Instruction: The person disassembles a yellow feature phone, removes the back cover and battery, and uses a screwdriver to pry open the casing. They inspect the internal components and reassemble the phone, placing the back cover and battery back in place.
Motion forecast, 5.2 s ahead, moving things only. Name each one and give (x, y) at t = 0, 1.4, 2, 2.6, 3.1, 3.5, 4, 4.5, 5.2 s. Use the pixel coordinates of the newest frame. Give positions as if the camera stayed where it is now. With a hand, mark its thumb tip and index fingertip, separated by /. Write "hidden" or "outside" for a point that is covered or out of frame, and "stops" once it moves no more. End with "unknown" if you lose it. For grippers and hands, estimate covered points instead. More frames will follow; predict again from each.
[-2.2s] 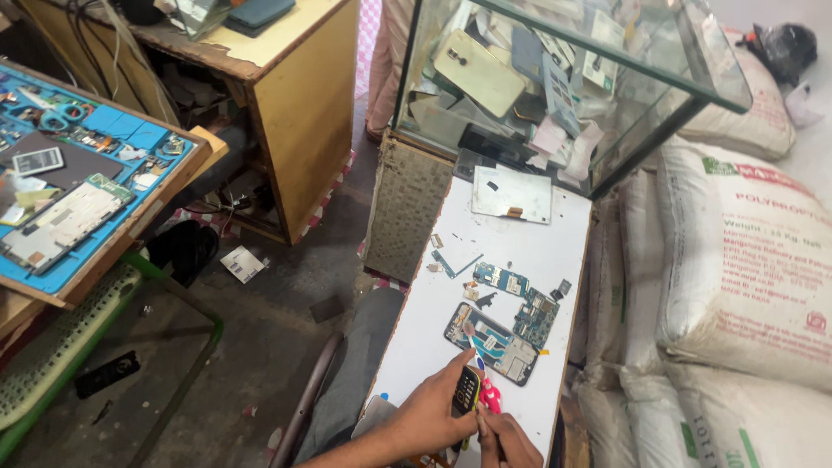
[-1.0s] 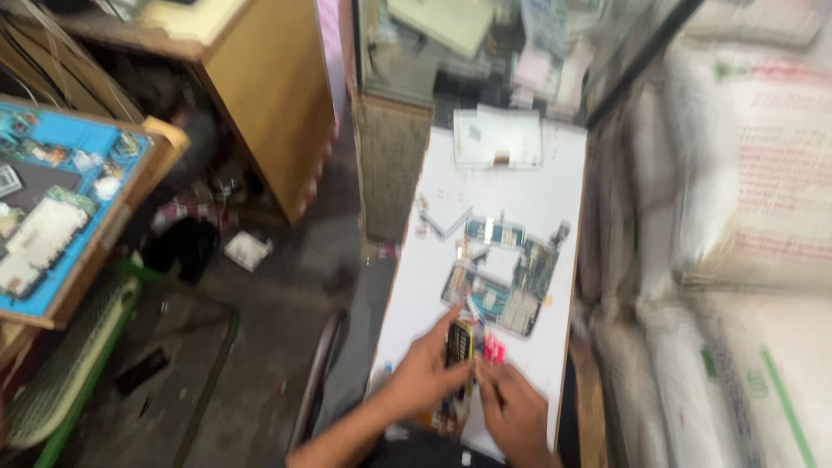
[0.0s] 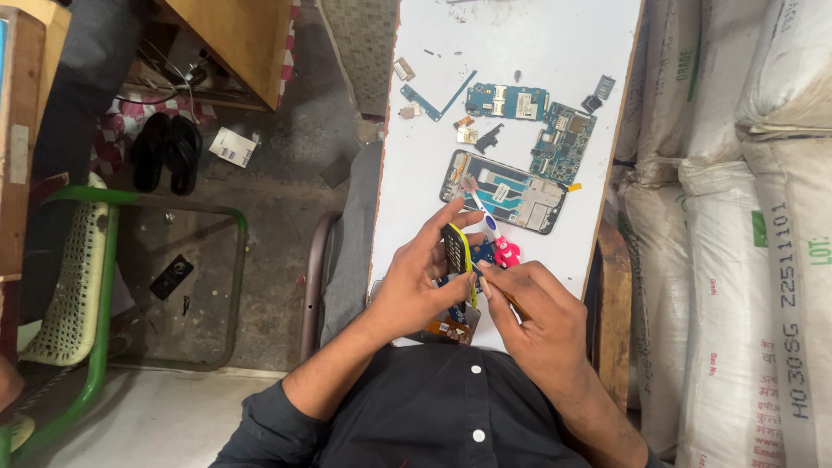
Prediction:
black phone front cover with keypad: (455, 260) (464, 266) (462, 260) (464, 259) (467, 264) (467, 267) (471, 269) (488, 273) (490, 283)
yellow phone housing frame: (468, 264) (480, 269) (479, 257) (482, 252) (485, 255) (488, 255) (493, 267) (498, 273) (497, 283)
orange screwdriver: (510, 304) (511, 298) (527, 295) (527, 300) (527, 294) (526, 295) (533, 281) (525, 284) (528, 293)
left hand: (469, 281)/(458, 196) (477, 285)/(476, 207) (473, 282)/(469, 195) (468, 278)/(475, 208) (469, 285)/(484, 213) (475, 290)/(491, 220) (481, 296)/(494, 225) (480, 301)/(507, 236) (477, 302)/(495, 242)
right hand: (486, 284)/(484, 261) (488, 279)/(486, 261) (503, 275)/(503, 258) (501, 281)/(501, 262) (500, 281)/(495, 266) (499, 281)/(497, 264) (501, 285)/(508, 251) (493, 296)/(506, 255) (481, 310)/(509, 259)

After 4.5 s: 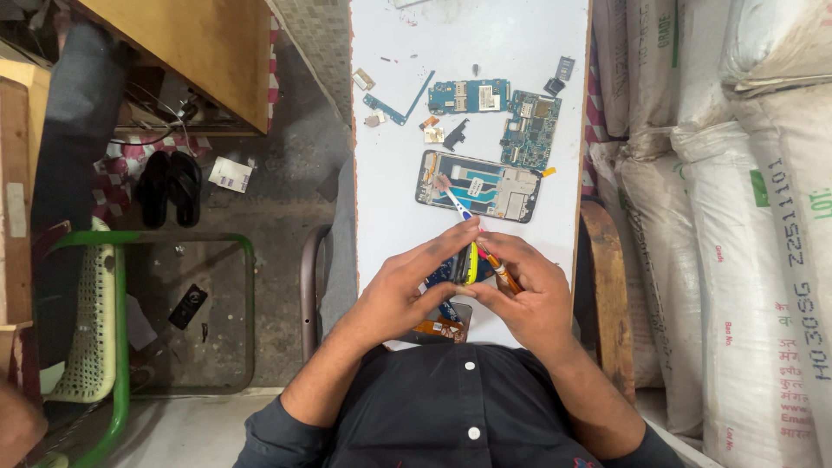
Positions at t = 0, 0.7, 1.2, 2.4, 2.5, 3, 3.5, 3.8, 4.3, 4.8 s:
black phone front cover with keypad: (463, 265) (465, 275) (470, 270) (456, 236) (450, 231) (428, 241) (419, 239) (416, 233) stops
yellow phone housing frame: (473, 264) (473, 274) (482, 270) (481, 238) (484, 238) (489, 234) (497, 225) stops
orange screwdriver: (502, 272) (502, 280) (502, 278) (508, 218) (517, 214) (523, 203) (574, 222) (556, 240) (542, 245) (541, 233)
left hand: (459, 294)/(474, 227) (458, 295)/(465, 233) (467, 294)/(467, 236) (461, 266)/(448, 205) (455, 263)/(442, 205) (420, 241)/(430, 216) (413, 239)/(417, 208) (413, 241)/(402, 199) (412, 238)/(399, 203) (413, 233)/(398, 218)
right hand: (473, 287)/(480, 245) (460, 302)/(480, 248) (474, 295)/(480, 243) (502, 228)/(494, 210) (513, 223)/(501, 206) (515, 209)/(508, 193) (564, 229)/(561, 210) (548, 237)/(551, 210) (531, 242)/(538, 215) (535, 243)/(544, 213)

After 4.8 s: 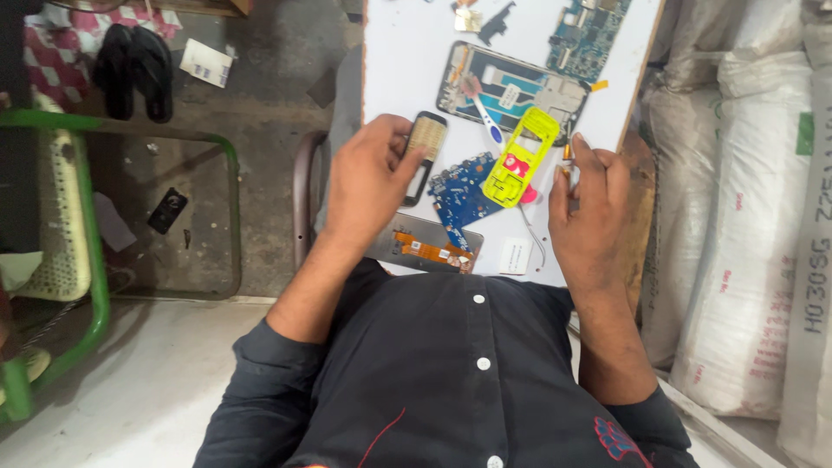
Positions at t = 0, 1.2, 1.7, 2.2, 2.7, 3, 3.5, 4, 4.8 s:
black phone front cover with keypad: (420, 156) (453, 196) (458, 180) (450, 182) (451, 183) (449, 189) (450, 180) (463, 175) (461, 183)
orange screwdriver: (567, 162) (545, 174) stops
small white-backed LCD screen: (515, 255) (508, 253) (470, 204) (457, 209) (443, 213) (449, 210) (473, 204) (462, 203) (459, 206)
left hand: (422, 151)/(406, 132) (451, 179)/(450, 164) (450, 171)/(450, 166) (444, 170)/(443, 167) (446, 173)/(446, 170) (439, 172)/(437, 174) (452, 182)/(429, 172) (456, 180)/(431, 168) (443, 171)/(468, 170)
right hand: (558, 174)/(575, 138) (520, 259)/(533, 251) (474, 231)/(482, 224) (466, 235)/(477, 227) (458, 236)/(462, 228) (471, 230)/(473, 221) (493, 221)/(488, 202) (512, 209)/(493, 195) (474, 224)/(473, 177)

